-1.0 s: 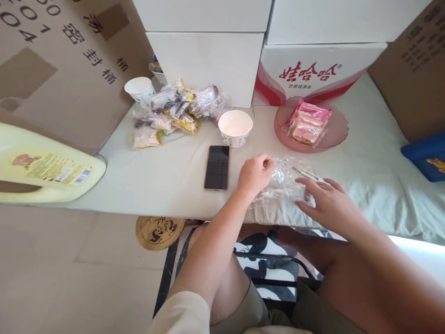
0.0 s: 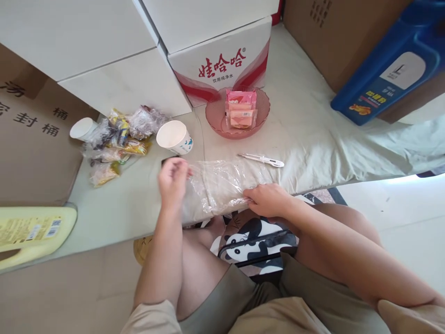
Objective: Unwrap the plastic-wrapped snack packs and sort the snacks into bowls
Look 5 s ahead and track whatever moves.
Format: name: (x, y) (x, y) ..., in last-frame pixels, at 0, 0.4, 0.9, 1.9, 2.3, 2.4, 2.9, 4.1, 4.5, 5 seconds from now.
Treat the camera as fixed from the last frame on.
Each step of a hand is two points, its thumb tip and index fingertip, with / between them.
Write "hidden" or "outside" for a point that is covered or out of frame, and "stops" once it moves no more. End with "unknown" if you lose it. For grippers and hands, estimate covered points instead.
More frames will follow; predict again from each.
clear plastic wrap sheet: (217, 186) (232, 177) (231, 161) (235, 168) (231, 168) (231, 169) (231, 168) (233, 175) (231, 178) (232, 181)
left hand: (192, 164)/(193, 165) (220, 174)/(223, 175) (213, 182)/(208, 183) (203, 169)/(202, 173) (189, 161)/(188, 166) (192, 161)/(191, 166) (189, 160)/(185, 166) (212, 171)/(211, 163) (217, 186)/(210, 174) (221, 184)/(213, 190)
right hand: (251, 200)/(250, 201) (251, 182)/(253, 181) (264, 163)/(266, 163) (270, 157)/(268, 155) (267, 158)/(265, 157) (266, 158)/(265, 157) (268, 158)/(265, 157) (250, 181)/(246, 178) (251, 187)/(246, 182) (251, 187)/(245, 182)

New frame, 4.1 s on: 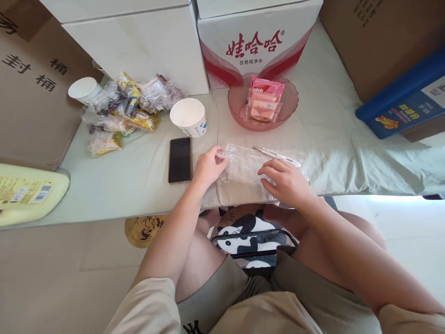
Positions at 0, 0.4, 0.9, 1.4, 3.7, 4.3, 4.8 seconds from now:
clear plastic wrap sheet: (247, 167) (245, 170) (245, 173) (239, 169) (238, 151) (245, 150) (242, 156)
left hand: (225, 160)/(224, 151) (231, 176)/(223, 162) (234, 174)/(224, 179) (220, 160)/(214, 164) (228, 142)/(227, 142) (233, 146)/(231, 143) (230, 148)/(232, 152)

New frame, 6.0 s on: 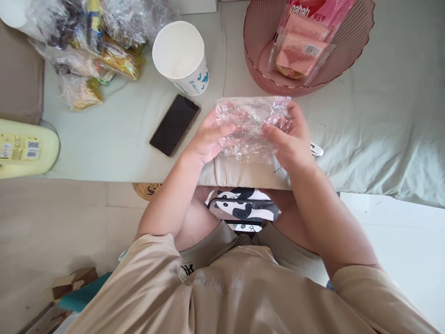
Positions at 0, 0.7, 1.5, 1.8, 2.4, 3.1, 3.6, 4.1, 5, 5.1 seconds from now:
clear plastic wrap sheet: (250, 127) (252, 119) (257, 116) (249, 126) (189, 97) (158, 47) (133, 6) stops
clear plastic wrap sheet: (52, 24) (52, 24) (52, 24) (52, 24) (52, 24) (58, 13) (60, 9) (110, 39) (257, 126) (245, 129)
dark brown snack packs: (56, 24) (56, 24) (56, 24) (56, 24) (56, 24) (60, 17) (62, 14) (115, 47) (248, 128) (240, 130)
white utility knife: (316, 149) (316, 149) (316, 149) (316, 149) (316, 149) (316, 149) (316, 149) (316, 149) (316, 149) (292, 134)
left hand: (239, 121)/(234, 108) (229, 114)/(231, 110) (233, 118)/(226, 117) (248, 130)/(252, 129) (190, 93)/(176, 97) (172, 26)/(163, 14) (107, 48)/outside unknown
right hand: (264, 124)/(270, 108) (269, 118)/(265, 112) (265, 119)/(272, 121) (255, 127)/(255, 127) (246, 137)/(242, 139) (242, 137)/(238, 140) (242, 140)/(239, 143) (241, 133)/(238, 137) (276, 132)/(268, 136) (281, 135)/(281, 132)

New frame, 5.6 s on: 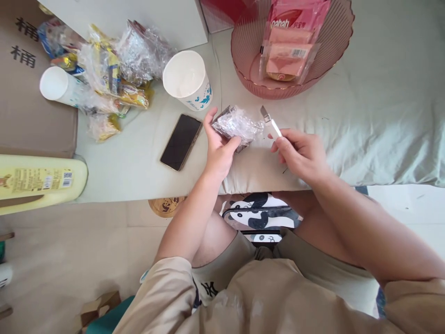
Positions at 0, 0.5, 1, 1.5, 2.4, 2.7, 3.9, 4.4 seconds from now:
clear plastic wrap sheet: (238, 126) (239, 130) (214, 121) (253, 137) (251, 142) (251, 141) (251, 145) (251, 146)
dark brown snack packs: (234, 128) (235, 130) (211, 124) (249, 137) (248, 142) (249, 142) (250, 146) (250, 147)
white utility knife: (274, 127) (266, 138) (260, 143) (274, 125) (264, 134) (264, 133) (270, 136) (272, 141)
left hand: (245, 132)/(214, 104) (249, 137)/(227, 108) (218, 124)/(193, 102) (252, 144)/(239, 116) (249, 141)/(239, 122) (248, 141)/(239, 122) (250, 144)/(242, 125) (250, 145)/(244, 127)
right hand: (275, 137)/(271, 145) (259, 148)/(267, 144) (262, 151)/(264, 147) (276, 140)/(274, 132) (272, 143)/(266, 140) (273, 142)/(267, 138) (273, 144)/(268, 140) (271, 146)/(267, 141)

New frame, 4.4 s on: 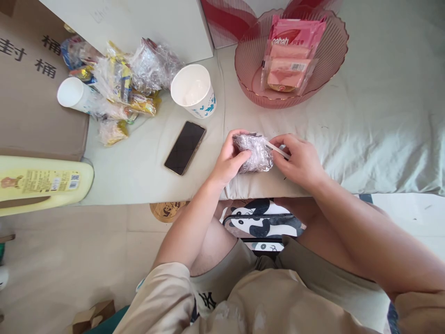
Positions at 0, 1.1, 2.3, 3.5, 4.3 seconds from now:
clear plastic wrap sheet: (254, 152) (241, 139) (253, 141) (257, 151) (247, 166)
dark brown snack packs: (252, 153) (241, 144) (251, 142) (261, 148) (277, 145)
white utility knife: (274, 148) (281, 130) (280, 141) stops
left hand: (253, 152)/(247, 134) (239, 139)/(227, 126) (217, 142)/(218, 142) (239, 152)/(240, 153) (248, 148)/(242, 149)
right hand: (273, 152)/(269, 147) (284, 143)/(279, 140) (291, 138)/(285, 136) (270, 159)/(262, 141) (258, 159)/(259, 144)

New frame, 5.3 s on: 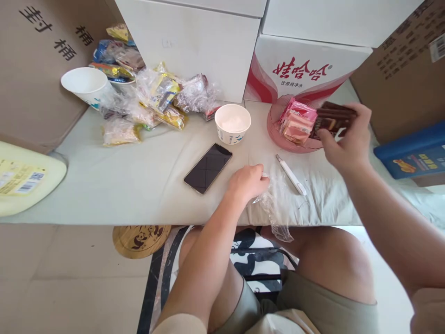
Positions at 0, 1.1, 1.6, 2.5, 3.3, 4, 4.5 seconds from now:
clear plastic wrap sheet: (275, 204) (281, 210) (278, 211) (278, 207) (277, 207) (276, 183) (287, 188)
dark brown snack packs: (334, 122) (300, 136) stops
left hand: (260, 179)/(260, 181) (274, 190)/(272, 186) (274, 189)/(272, 185) (275, 189)/(271, 184) (275, 192)/(271, 185) (256, 158)/(255, 166) (259, 160)/(255, 166)
right hand: (317, 133)/(332, 112) outside outside unknown

